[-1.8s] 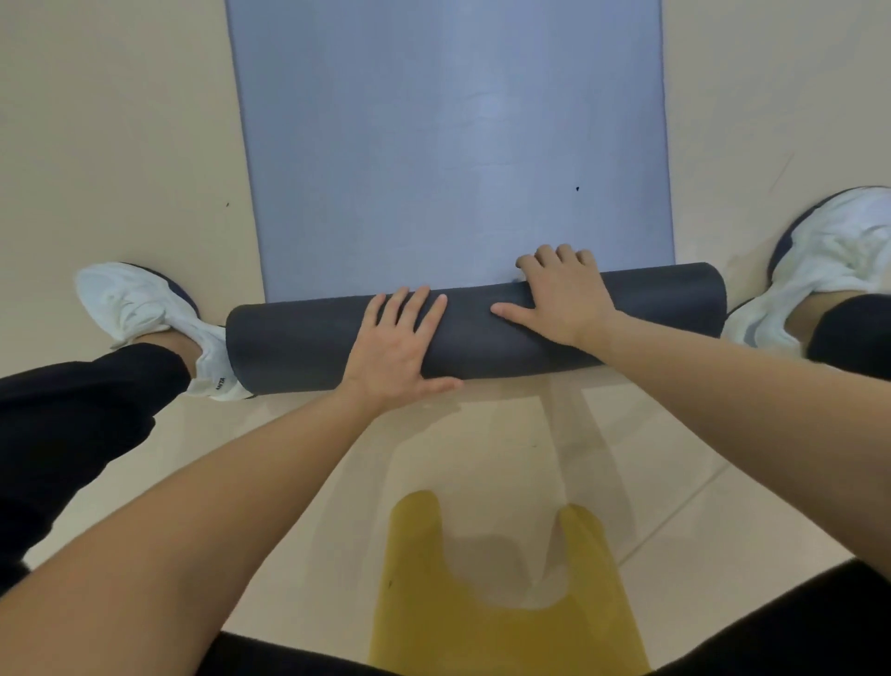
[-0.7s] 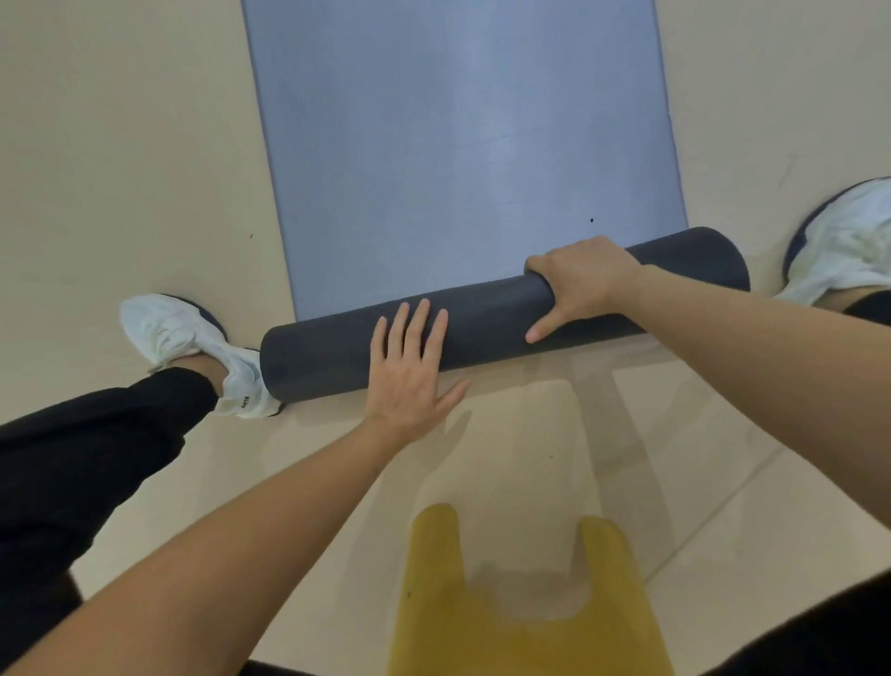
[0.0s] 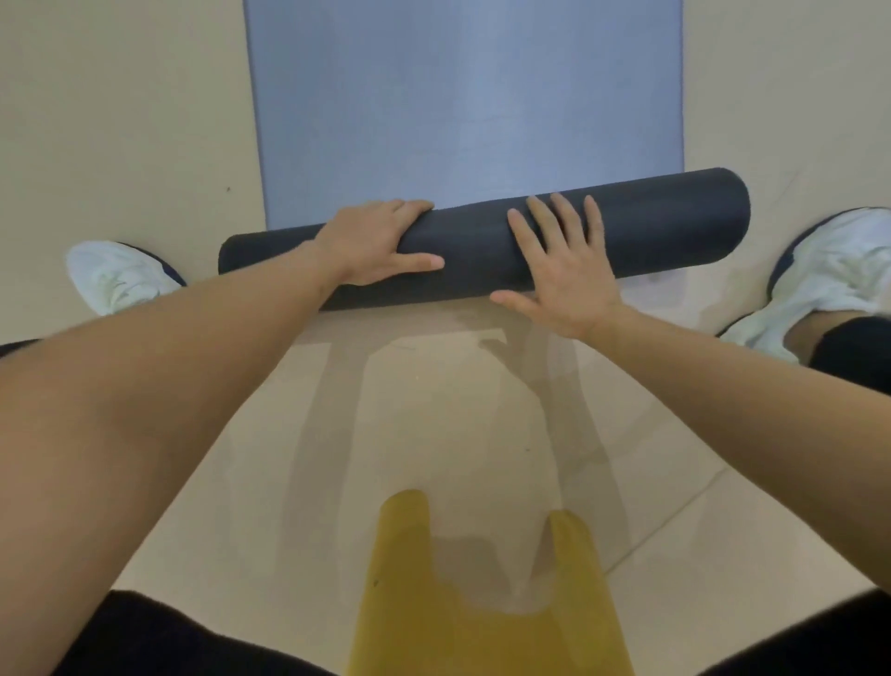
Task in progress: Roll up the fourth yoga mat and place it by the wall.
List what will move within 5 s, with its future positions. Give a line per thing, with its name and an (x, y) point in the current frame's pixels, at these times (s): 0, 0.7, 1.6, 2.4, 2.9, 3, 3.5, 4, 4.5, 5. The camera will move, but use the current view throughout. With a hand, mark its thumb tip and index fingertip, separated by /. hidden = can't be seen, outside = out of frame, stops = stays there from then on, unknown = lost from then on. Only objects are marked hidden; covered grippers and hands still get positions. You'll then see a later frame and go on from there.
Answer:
dark gray and blue yoga mat: (480, 248) (457, 194) (489, 307) (498, 398) (493, 358) (493, 352) (492, 319) (499, 284) (500, 243) (499, 200)
left hand: (441, 258)/(426, 202) (442, 248)/(406, 152) (461, 359)/(436, 280) (473, 419)/(441, 351) (469, 332)/(445, 307) (466, 321)/(435, 302) (473, 345)/(450, 288) (469, 265)/(454, 233) (458, 299)/(441, 236) (466, 252)/(442, 149)
right hand: (494, 290)/(521, 215) (488, 170)/(507, 109) (524, 343)/(541, 276) (525, 409)/(518, 330) (516, 390)/(530, 325) (515, 376)/(529, 314) (510, 300)/(523, 259) (534, 325)/(553, 257) (525, 237)/(539, 187) (540, 216)/(569, 152)

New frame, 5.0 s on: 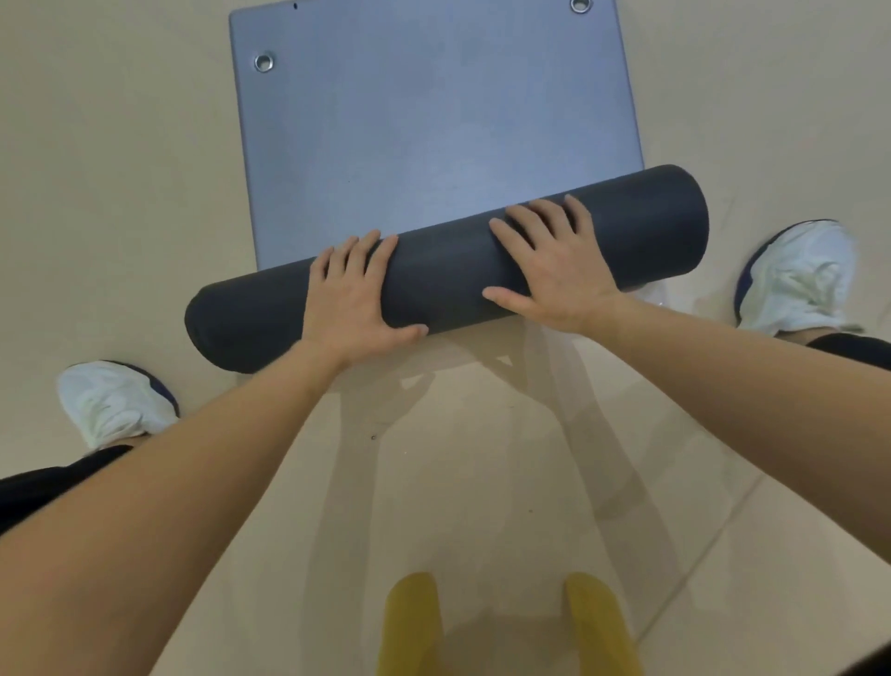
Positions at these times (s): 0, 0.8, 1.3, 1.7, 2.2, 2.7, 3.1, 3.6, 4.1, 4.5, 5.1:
dark gray and blue yoga mat: (448, 275) (445, 285) (457, 419) (455, 388) (443, 344) (432, 292) (419, 257) (439, 323) (468, 426) (464, 408) (436, 366)
left hand: (426, 326)/(389, 237) (429, 333)/(395, 247) (439, 471)/(400, 379) (428, 434)/(395, 366) (402, 340)/(385, 303) (414, 339)/(368, 266) (395, 315)/(368, 208) (414, 374)/(393, 286) (442, 471)/(405, 380) (421, 443)/(394, 384) (376, 355)/(362, 329)
right hand: (488, 285)/(506, 222) (496, 325)/(492, 229) (512, 464)/(498, 357) (491, 405)/(478, 318) (468, 360)/(478, 296) (428, 242)/(452, 206) (452, 294)/(436, 184) (479, 361)/(462, 269) (504, 461)/(476, 361) (485, 426)/(463, 336) (465, 380)/(459, 314)

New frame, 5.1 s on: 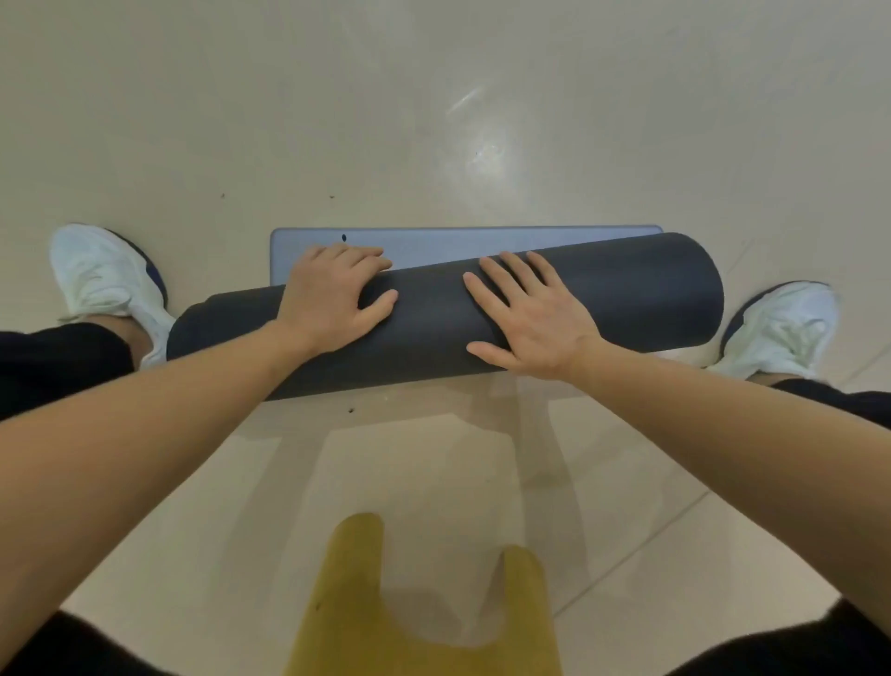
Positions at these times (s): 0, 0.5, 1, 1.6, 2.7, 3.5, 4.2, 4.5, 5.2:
dark gray and blue yoga mat: (445, 319) (434, 266) (441, 217) (418, 195) (307, 139) hidden hidden hidden hidden
left hand: (393, 292)/(382, 266) (400, 283)/(380, 219) (346, 286)/(321, 213) (268, 240)/(137, 206) outside unknown
right hand: (471, 339)/(479, 277) (447, 251)/(469, 202) (406, 244)/(425, 161) (374, 264)/(345, 146) (309, 212)/outside unknown

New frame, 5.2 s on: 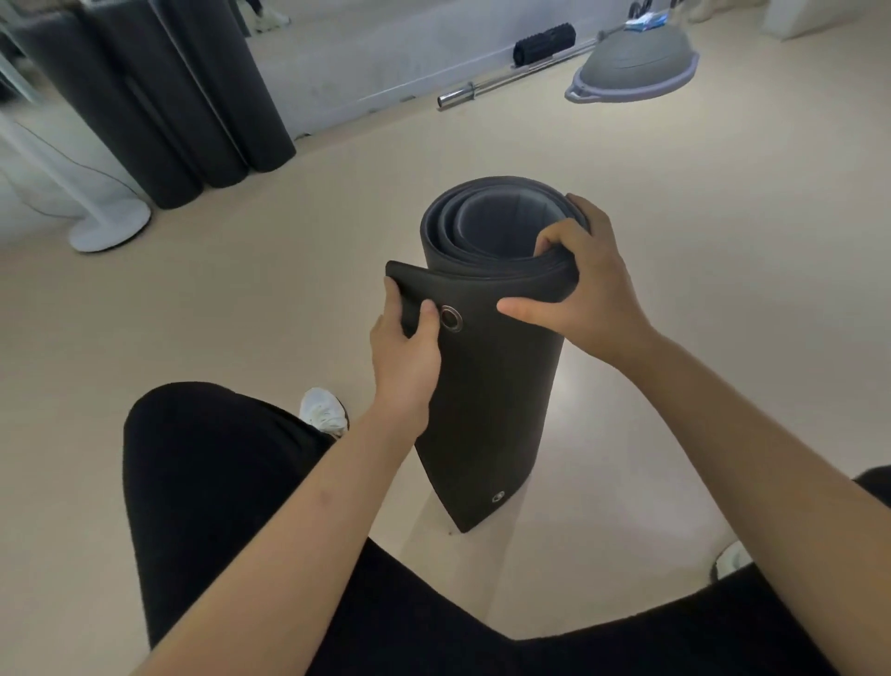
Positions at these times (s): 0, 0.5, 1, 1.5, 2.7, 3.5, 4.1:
dark gray and blue yoga mat: (490, 348) (504, 333) (496, 304) (518, 184) outside outside outside
left hand: (421, 299)/(384, 276) (502, 236)/(494, 225) (483, 216)/(471, 195) (496, 187)/(479, 165) outside outside outside
right hand: (500, 301)/(533, 255) (538, 302)/(573, 264) (545, 206)/(562, 176) (558, 169)/(569, 134) outside outside outside

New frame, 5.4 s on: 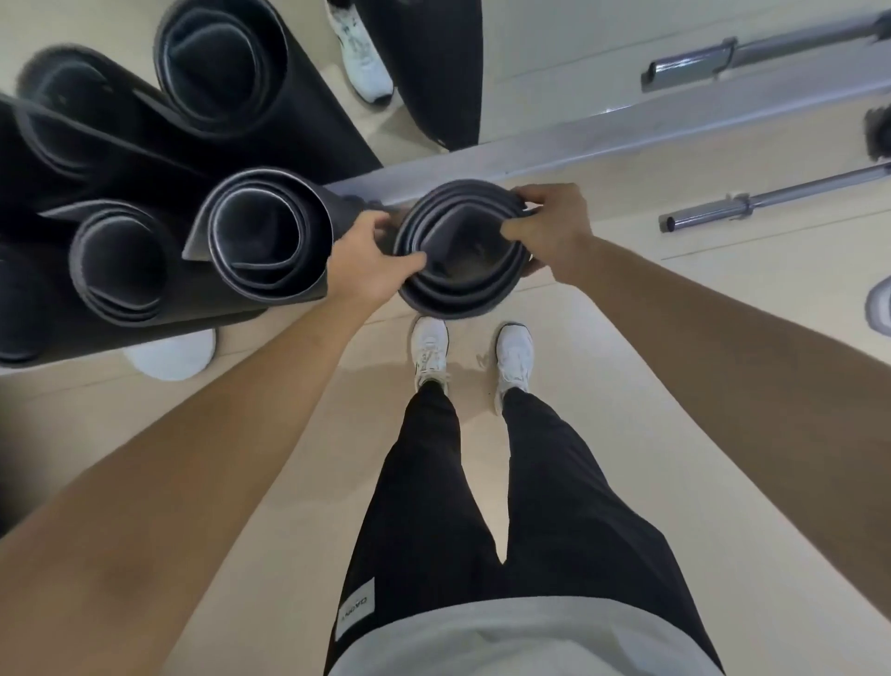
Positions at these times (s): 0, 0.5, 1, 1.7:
dark gray and blue yoga mat: (459, 248) (393, 190) (398, 200) (372, 221)
left hand: (429, 254)/(398, 225) (367, 219)/(345, 177) (361, 255)/(346, 213) (315, 362)/(321, 343)
right hand: (507, 238)/(499, 210) (427, 214)/(445, 170) (429, 218)/(483, 174) (451, 303)/(452, 284)

